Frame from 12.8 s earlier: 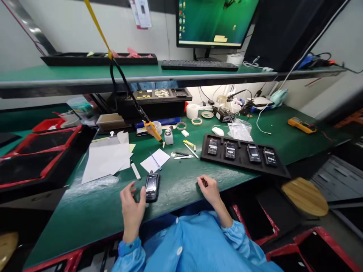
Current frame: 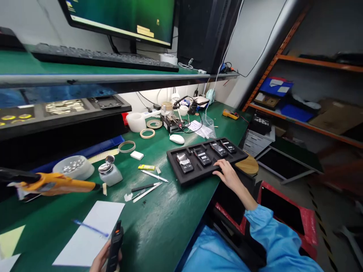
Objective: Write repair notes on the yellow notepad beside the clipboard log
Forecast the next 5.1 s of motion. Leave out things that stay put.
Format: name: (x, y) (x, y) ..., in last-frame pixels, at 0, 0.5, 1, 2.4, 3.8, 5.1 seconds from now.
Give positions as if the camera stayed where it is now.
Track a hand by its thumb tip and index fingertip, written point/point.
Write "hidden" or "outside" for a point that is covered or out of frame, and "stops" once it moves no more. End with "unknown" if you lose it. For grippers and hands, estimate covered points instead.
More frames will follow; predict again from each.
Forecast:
black handheld device: hidden hidden (123, 256) (146, 219) (155, 185) (155, 185)
black foam tray of devices: (206, 157) (221, 145) (222, 138) hidden hidden hidden
yellow notepad: (10, 242) (10, 242) (10, 242) (10, 242) outside outside
white utility knife with black tip: outside outside outside outside (53, 249) (70, 211)
small blank white sheet: (92, 233) (92, 233) (92, 233) (92, 233) (92, 233) (98, 208)
right hand: (213, 170)/(212, 167) (235, 155)/(232, 152) (232, 143)/(228, 139) (125, 249)/(107, 242) (81, 264)/(66, 261) (80, 248)/(52, 244)

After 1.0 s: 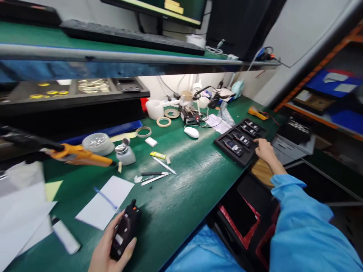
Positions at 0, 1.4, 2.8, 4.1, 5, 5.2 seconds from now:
white paper slip: (27, 227) (6, 220) outside outside outside outside
black handheld device: (125, 231) (149, 204) (162, 176) stops
clipboard with log sheets: (20, 212) outside outside outside stops
yellow notepad: (52, 190) (52, 190) (51, 236) (57, 233) (59, 230) (45, 253)
white utility knife with black tip: (65, 235) (65, 235) (70, 211) (83, 184) (83, 188) (83, 188)
small blank white sheet: (105, 202) (105, 202) (105, 202) (105, 188) (94, 195) (94, 195)
left hand: (128, 233)/(122, 215) (39, 222)/(12, 213) (42, 238)/(42, 231) (24, 218)/(28, 215) outside outside
right hand: (252, 148)/(248, 143) (125, 230)/(111, 218) (90, 229)/(80, 222) (92, 216)/(72, 206) (88, 225)/(70, 233) (75, 245)/(67, 247)

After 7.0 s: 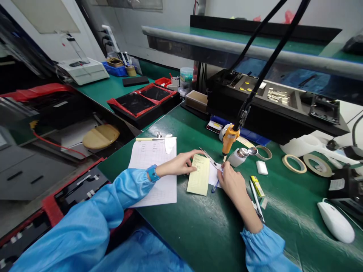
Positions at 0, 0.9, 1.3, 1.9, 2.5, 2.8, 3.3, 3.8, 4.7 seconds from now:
white paper slip: hidden (157, 170) (155, 180) (167, 175) stops
yellow notepad: (199, 175) (189, 188) (193, 183) stops
blue ballpoint pen: (218, 180) (198, 188) (200, 182) (200, 185) (216, 183) (214, 181) (214, 183) (215, 185) (213, 182)
left hand: (195, 170)/(203, 155) (166, 162)/(173, 158) (153, 178)/(147, 169) (164, 172)/(167, 161) (187, 164)/(189, 162) (190, 174)/(191, 165) (189, 172)/(191, 166) (190, 179)/(190, 168) (189, 180)/(190, 169)
right hand: (220, 171)/(220, 170) (193, 181)/(193, 176) (195, 178)/(192, 172) (196, 181)/(191, 172) (203, 166)/(200, 177) (202, 166)/(199, 170) (200, 171)/(200, 173) (201, 170)/(199, 176) (200, 170)/(197, 174)

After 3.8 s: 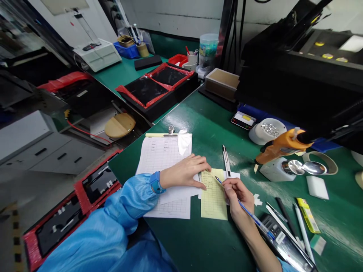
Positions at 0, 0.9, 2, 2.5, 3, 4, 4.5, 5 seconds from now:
blue ballpoint pen: (244, 207) (242, 203) (240, 189) (244, 184) (239, 187) (237, 187) (238, 189) (236, 186)
right hand: (224, 181)/(220, 187) (222, 181)/(218, 184) (211, 174)/(220, 184) (214, 172)/(222, 181) (211, 173)/(220, 184) stops

